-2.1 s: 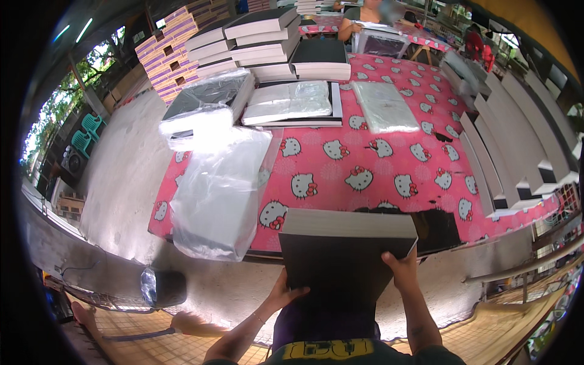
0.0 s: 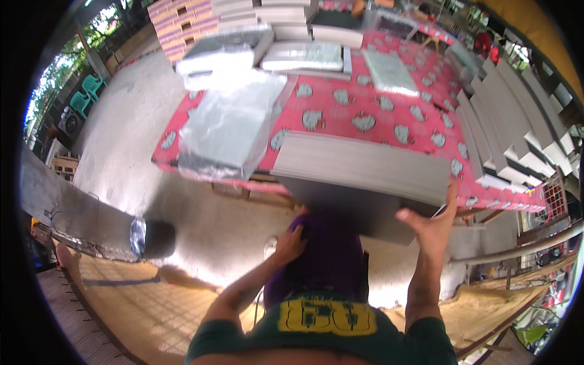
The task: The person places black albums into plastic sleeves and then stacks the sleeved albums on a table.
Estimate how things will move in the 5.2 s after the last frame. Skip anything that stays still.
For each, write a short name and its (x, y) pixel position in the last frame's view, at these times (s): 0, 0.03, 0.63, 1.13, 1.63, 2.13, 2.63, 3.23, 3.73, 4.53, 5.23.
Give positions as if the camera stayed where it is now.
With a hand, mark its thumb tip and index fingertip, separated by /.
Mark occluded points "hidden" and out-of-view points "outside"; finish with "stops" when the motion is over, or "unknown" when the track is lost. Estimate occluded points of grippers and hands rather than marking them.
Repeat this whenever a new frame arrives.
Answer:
stack of black albums: (360, 187) (355, 184) (344, 185) (341, 185) (360, 162) stops
clear plastic sleeve: (230, 128) (230, 128) (230, 128) (230, 128) (236, 120) (243, 119) (268, 159) (364, 167) (346, 204) (344, 203) (360, 206)
left hand: (304, 241)/(297, 225) (298, 239)/(291, 222) (300, 197)/(294, 184) (287, 192)/(277, 185) (267, 122)/(258, 118) (250, 127)/(247, 128) (187, 147)/(196, 152) (300, 151)/(301, 151) (273, 182)/(273, 188) (276, 198)/(269, 177) (283, 202)/(291, 202)
right hand: (397, 212)/(431, 174) (393, 212)/(427, 173) (379, 186)/(393, 165) (382, 175)/(392, 157) (430, 179)/(432, 166) (273, 187)/(259, 187) (347, 166)/(336, 152) (341, 187)/(338, 185) (367, 213)/(369, 184) (405, 229)/(410, 226) (410, 215)/(404, 214)

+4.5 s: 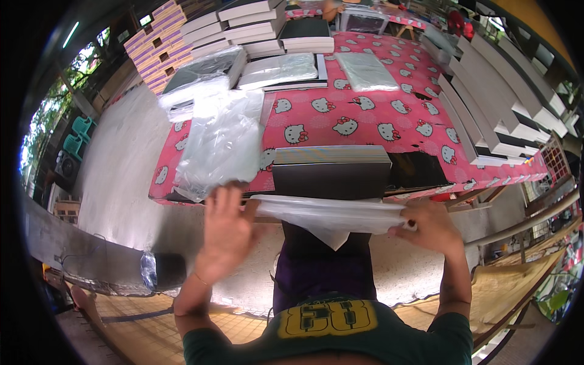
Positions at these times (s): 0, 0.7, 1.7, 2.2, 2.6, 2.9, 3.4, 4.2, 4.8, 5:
clear plastic sleeve: (328, 217) (345, 218) (328, 249) (338, 282) (328, 287) stops
thin black album: hidden hidden (328, 252) (338, 282) (327, 287) stops
clear plastic sleeve: (221, 146) (221, 146) (221, 146) (221, 146) (212, 149) (244, 196) (306, 205) (369, 212) (315, 220) (322, 222)
left hand: (264, 221)/(253, 203) (271, 224)/(280, 223) (263, 238)/(270, 230) (286, 255)/(287, 252) (211, 184)/(209, 183) (289, 189)/(280, 191) (276, 196)/(278, 195) (299, 244)/(309, 224) (242, 205)/(257, 197) (266, 215)/(265, 206)
right hand: (399, 229)/(404, 226) (401, 216)/(395, 216) (401, 240)/(388, 237) (370, 251)/(371, 247) (381, 215)/(368, 223) (315, 199)/(297, 200) (360, 192)/(348, 161) (441, 205)/(422, 199) (411, 232)/(393, 225) (393, 220)/(387, 191)

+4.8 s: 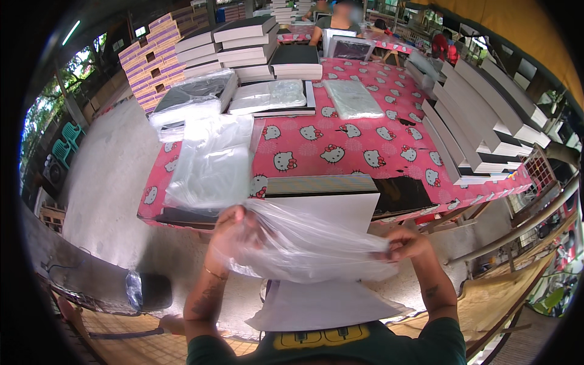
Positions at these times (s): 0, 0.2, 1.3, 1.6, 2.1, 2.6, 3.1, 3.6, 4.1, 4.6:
clear plastic sleeve: (310, 245) (315, 246) (324, 267) (320, 324) (326, 320) (324, 305) stops
thin black album: hidden hidden (323, 267) (319, 324) (327, 321) (325, 306) stops
clear plastic sleeve: (212, 162) (212, 162) (212, 162) (212, 162) (212, 162) (212, 162) (218, 177) (270, 212) (284, 216) (309, 200)
left hand: (239, 229)/(254, 222) (260, 240)/(260, 231) (263, 258)/(268, 244) (272, 280)/(274, 277) (273, 285)/(277, 286) (217, 207)/(216, 201) (259, 195)/(260, 199) (301, 237)/(295, 214) (263, 229)/(262, 229) (259, 185)/(266, 171)
right hand: (399, 253)/(381, 247) (381, 243)/(374, 216) (383, 258)/(374, 253) (356, 277)/(357, 272) (363, 279)/(359, 279) (400, 233)/(397, 229) (303, 234)/(292, 229) (310, 222)/(304, 215) (332, 227)/(328, 218) (379, 189)/(378, 187)

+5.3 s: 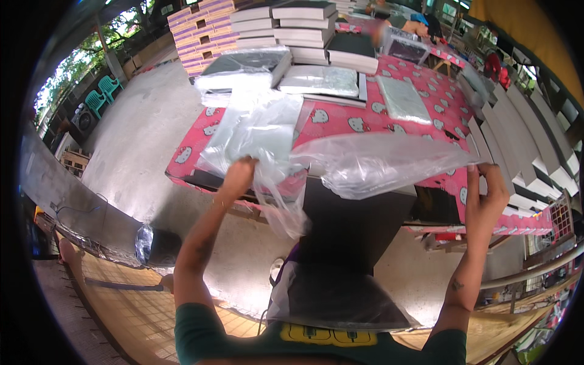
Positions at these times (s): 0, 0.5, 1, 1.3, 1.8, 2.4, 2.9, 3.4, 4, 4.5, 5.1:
clear plastic sleeve: (383, 164) (413, 186) (378, 190) (364, 199) (351, 212) (337, 222) (357, 210) (355, 212) (333, 293) (348, 268) (332, 302)
thin black album: hidden hidden hidden hidden hidden hidden (351, 229) (350, 232) (333, 293) (345, 268) (332, 302)
clear plastic sleeve: (274, 192) (257, 141) stops
left hand: (250, 166)/(256, 158) (314, 90)/(310, 76) (328, 151)/(334, 148) (294, 183)/(316, 170) (290, 155)/(315, 167) (288, 192)/(302, 188) (303, 199)/(305, 180) (300, 194)/(300, 178) (289, 263)/(293, 258) (287, 238)/(285, 238) (277, 291)/(290, 303)
right hand: (473, 167)/(477, 171) (461, 184)/(474, 184) (447, 199)/(451, 200) (440, 215)/(425, 212) (441, 198)/(429, 187) (407, 256)/(391, 247) (413, 223)/(413, 196) (417, 233)/(416, 209) (372, 276)/(374, 271) (411, 247)/(406, 248) (408, 327)/(377, 318)

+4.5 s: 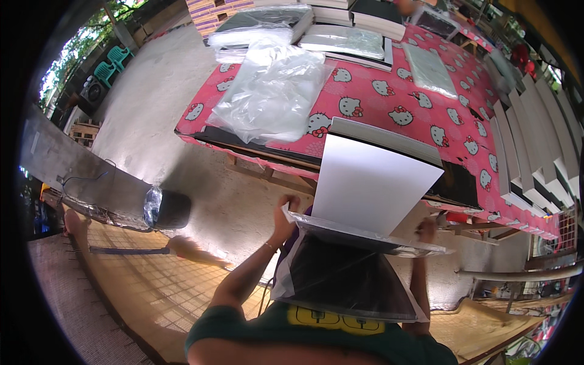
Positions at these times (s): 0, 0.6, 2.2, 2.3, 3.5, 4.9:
clear plastic sleeve: (360, 237) (342, 277) (342, 267) stops
thin black album: (358, 237) (342, 277) (342, 267) stops
clear plastic sleeve: (269, 93) (269, 93) (282, 151) (276, 156) (405, 168) (364, 232)
left hand: (298, 200)/(297, 201) (283, 261)/(296, 275) (316, 163)/(322, 147) (313, 169)/(319, 148) (316, 184)/(294, 173) (294, 215)/(304, 207)
right hand: (428, 221)/(421, 221) (419, 313)/(388, 299) (323, 196)/(315, 179) (326, 190)/(319, 174) (457, 206)/(467, 198) (407, 236)/(399, 227)

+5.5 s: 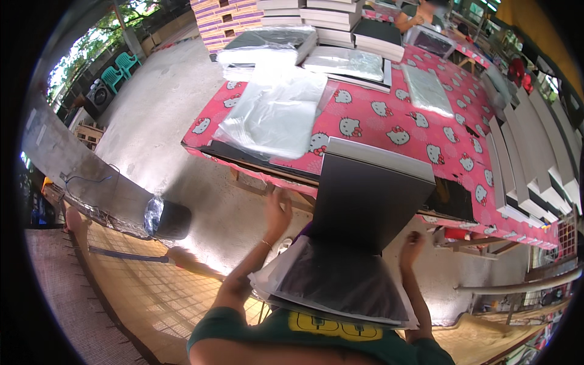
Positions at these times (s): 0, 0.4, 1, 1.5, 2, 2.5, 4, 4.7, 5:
clear plastic sleeve: (274, 114) (271, 113) (357, 169) (429, 183) (371, 177) (379, 215) (377, 206) (338, 264) (347, 263)
thin black album: hidden hidden hidden hidden hidden hidden (369, 224) (338, 264) (347, 263)
clear plastic sleeve: hidden hidden (284, 137) (200, 92) (274, 112) stops
left hand: (288, 199)/(285, 194) (288, 137)/(285, 135) (350, 168)/(346, 162) (161, 93)/(164, 87) (332, 145)/(331, 154) (348, 220)/(359, 212) (316, 180)/(317, 170) (299, 232)/(296, 229) (284, 221)/(292, 220)
right hand: (411, 235)/(414, 233) (463, 205)/(463, 203) (401, 171)/(392, 154) (504, 198)/(497, 187) (407, 196)/(412, 191) (400, 262)/(395, 245) (436, 228)/(437, 207) (377, 249)/(381, 246) (426, 244)/(418, 241)

